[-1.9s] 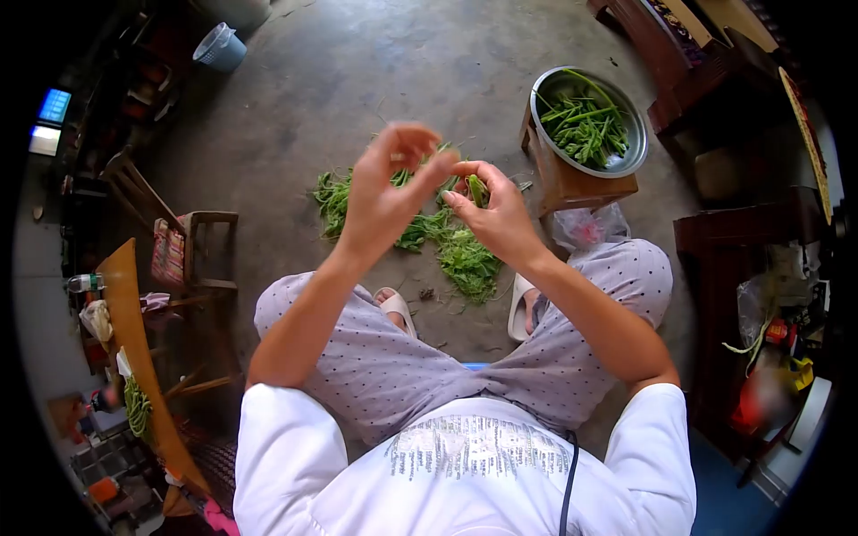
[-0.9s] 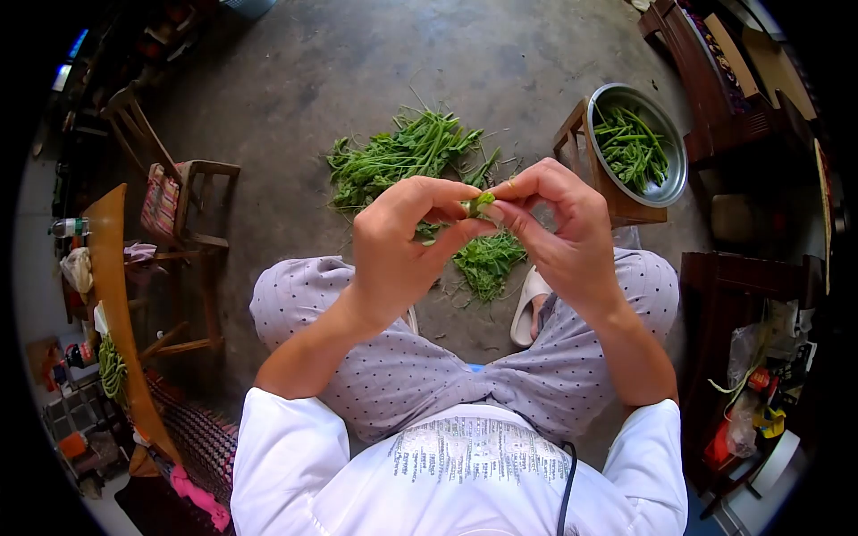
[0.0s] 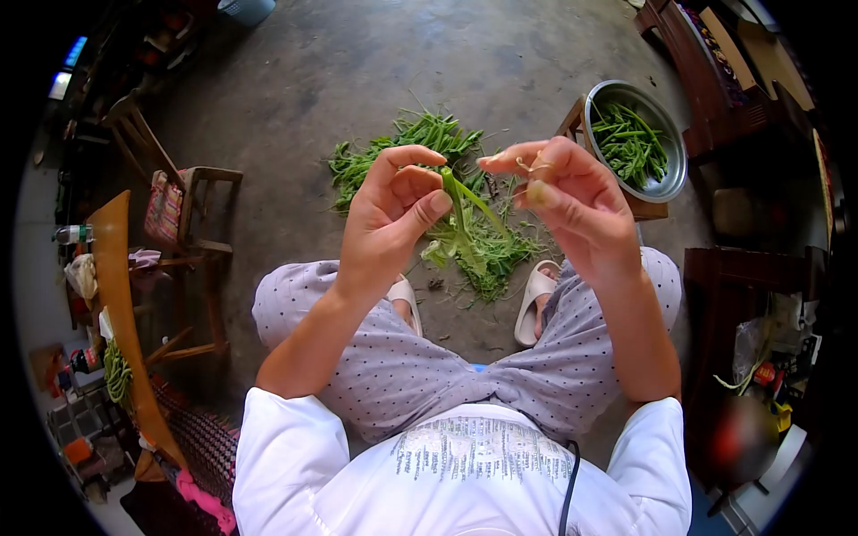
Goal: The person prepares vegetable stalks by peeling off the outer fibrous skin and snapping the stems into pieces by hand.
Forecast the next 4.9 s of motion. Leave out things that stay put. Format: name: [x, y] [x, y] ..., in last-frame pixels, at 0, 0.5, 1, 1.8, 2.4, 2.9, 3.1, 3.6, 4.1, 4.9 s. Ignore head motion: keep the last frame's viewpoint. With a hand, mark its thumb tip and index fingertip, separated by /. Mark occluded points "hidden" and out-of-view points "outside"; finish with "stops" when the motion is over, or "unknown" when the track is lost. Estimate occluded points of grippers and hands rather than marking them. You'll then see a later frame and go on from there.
leafy green vegetable stalk: [460, 214] [382, 191] [290, 204] [447, 239] [454, 231] [452, 226] [441, 221] [446, 238] [336, 197] [455, 228]
left hand: [447, 196]/[439, 160] [361, 170]/[376, 140] [265, 174]/[288, 145] [439, 245]/[426, 216] [429, 225]/[430, 214] [438, 215]/[438, 198] [410, 194]/[420, 174] [400, 188]/[424, 175] [277, 163]/[291, 133] [450, 238]/[435, 211]
right hand: [536, 184]/[536, 179] [592, 215]/[594, 211] [606, 244]/[606, 240] [465, 244]/[460, 221] [482, 236]/[475, 225] [480, 220]/[478, 204] [505, 209]/[496, 195] [497, 209]/[489, 209] [512, 217]/[524, 202] [471, 231]/[466, 215]

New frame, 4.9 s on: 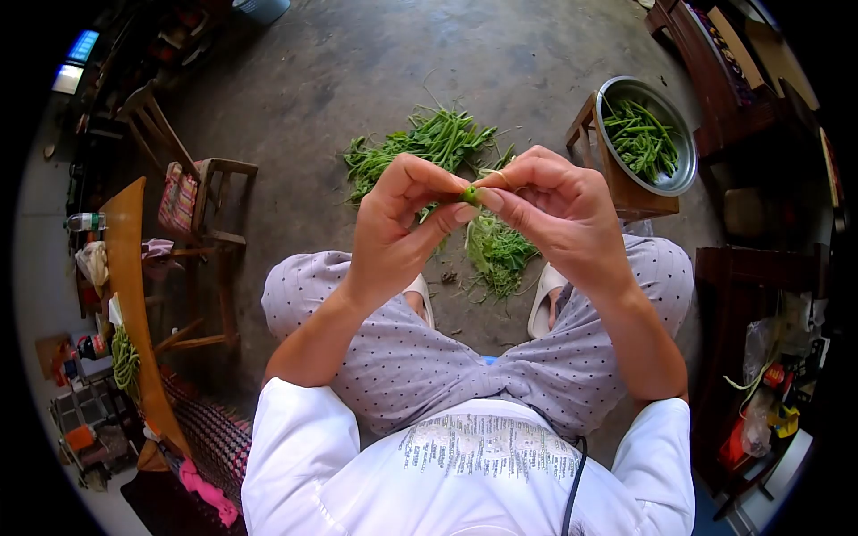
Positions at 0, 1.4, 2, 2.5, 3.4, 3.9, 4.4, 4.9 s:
leafy green vegetable stalk: [471, 200] [456, 187] [475, 212] [476, 206] [335, 152] [337, 153] [359, 157] [376, 171]
left hand: [466, 211]/[452, 183] [412, 164]/[418, 145] [450, 183]/[453, 163] [462, 191]/[458, 173] [286, 130]/[282, 103] [284, 130]/[284, 104] [309, 125]/[316, 95] [335, 133]/[342, 98]
right hand: [486, 201]/[482, 187] [569, 161]/[542, 146] [501, 185]/[492, 170] [489, 188]/[485, 177] [543, 178]/[546, 177] [557, 199]/[562, 171] [578, 193]/[562, 141] [617, 187]/[607, 148]

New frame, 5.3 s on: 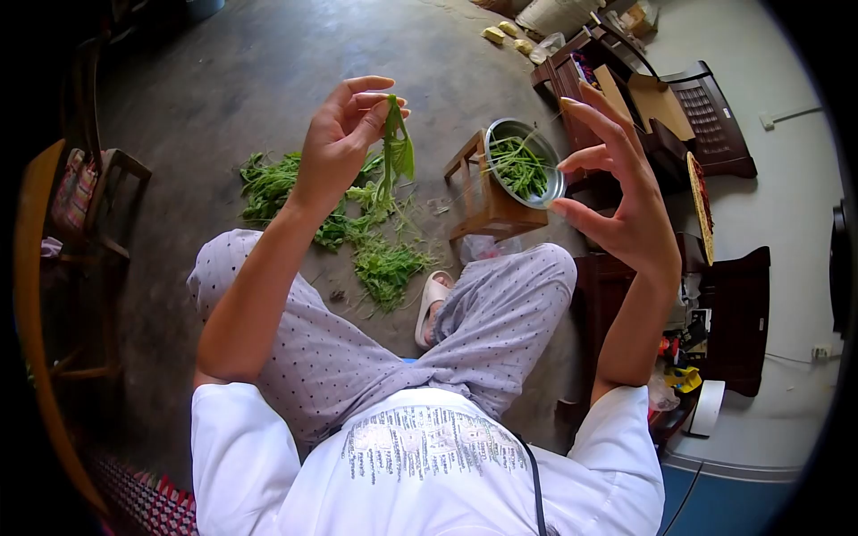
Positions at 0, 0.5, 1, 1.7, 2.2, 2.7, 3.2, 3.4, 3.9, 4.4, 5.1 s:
leafy green vegetable stalk: [397, 143] [417, 162] [445, 151] [453, 147] [449, 148] [446, 140] [442, 149] [441, 148] [442, 155] [447, 162] [417, 235]
left hand: [387, 105]/[391, 83] [412, 122]/[422, 104] [434, 123]/[442, 105] [449, 152]/[450, 137] [440, 152]/[450, 135] [441, 145]/[448, 128] [435, 137]/[432, 134] unknown
right hand: [570, 185]/[570, 116] [556, 160]/[561, 142] [458, 151]/[452, 149] [471, 152]/[473, 143] [466, 154]/[466, 140] [460, 142]/[453, 138] [454, 141]/[454, 136] [452, 143]/[453, 137] [451, 141]/[453, 135] [457, 128]/[442, 126] [580, 106]/[571, 92]

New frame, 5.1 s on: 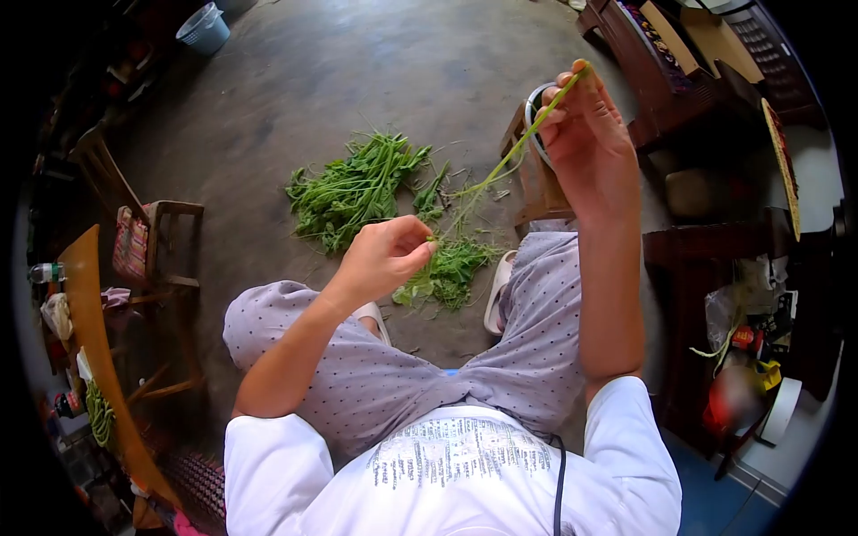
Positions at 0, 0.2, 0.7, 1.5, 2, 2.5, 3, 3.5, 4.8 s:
leafy green vegetable stalk: [418, 279] [400, 288] [394, 225] [406, 255] [398, 254] [371, 245] [391, 234] [405, 236] [397, 187]
long thin green stem piece: [528, 135] [579, 119] [462, 172] hidden hidden hidden hidden hidden hidden
left hand: [434, 244]/[427, 242] [422, 250]/[416, 245] [436, 208]/[445, 194] [444, 209]/[442, 210] [395, 172]/[426, 221] [368, 169]/[393, 192] [380, 190]/[394, 185] [397, 213]/[398, 196] [360, 178]/[369, 169]
right hand: [591, 85]/[572, 63] [678, 69]/[660, 41] [488, 127]/[477, 128] [484, 170]/[483, 162] [457, 209]/[448, 155] [434, 192]/[432, 197] [425, 161]/[420, 175] [431, 154]/[424, 164] [419, 195]/[421, 180]

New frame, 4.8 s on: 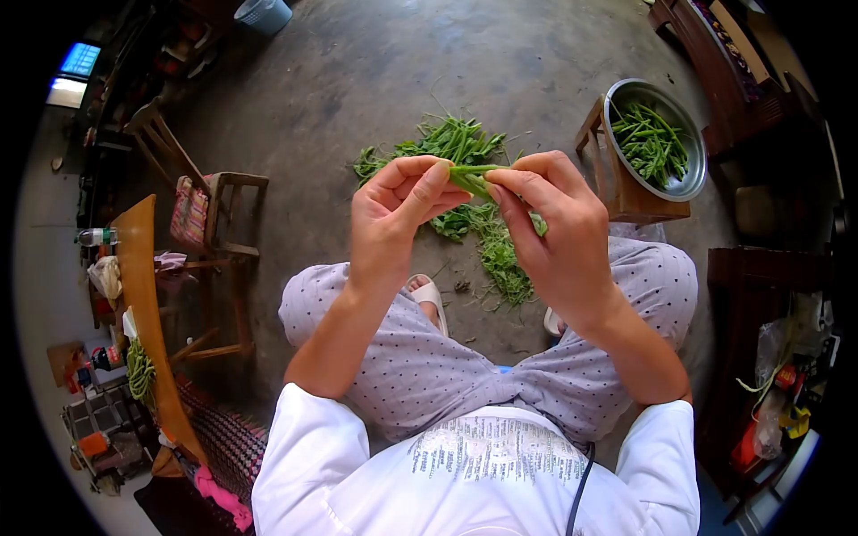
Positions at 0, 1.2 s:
left hand: [436, 169]/[445, 160] [458, 194]/[456, 175]
right hand: [498, 194]/[502, 178] [487, 197]/[489, 192]

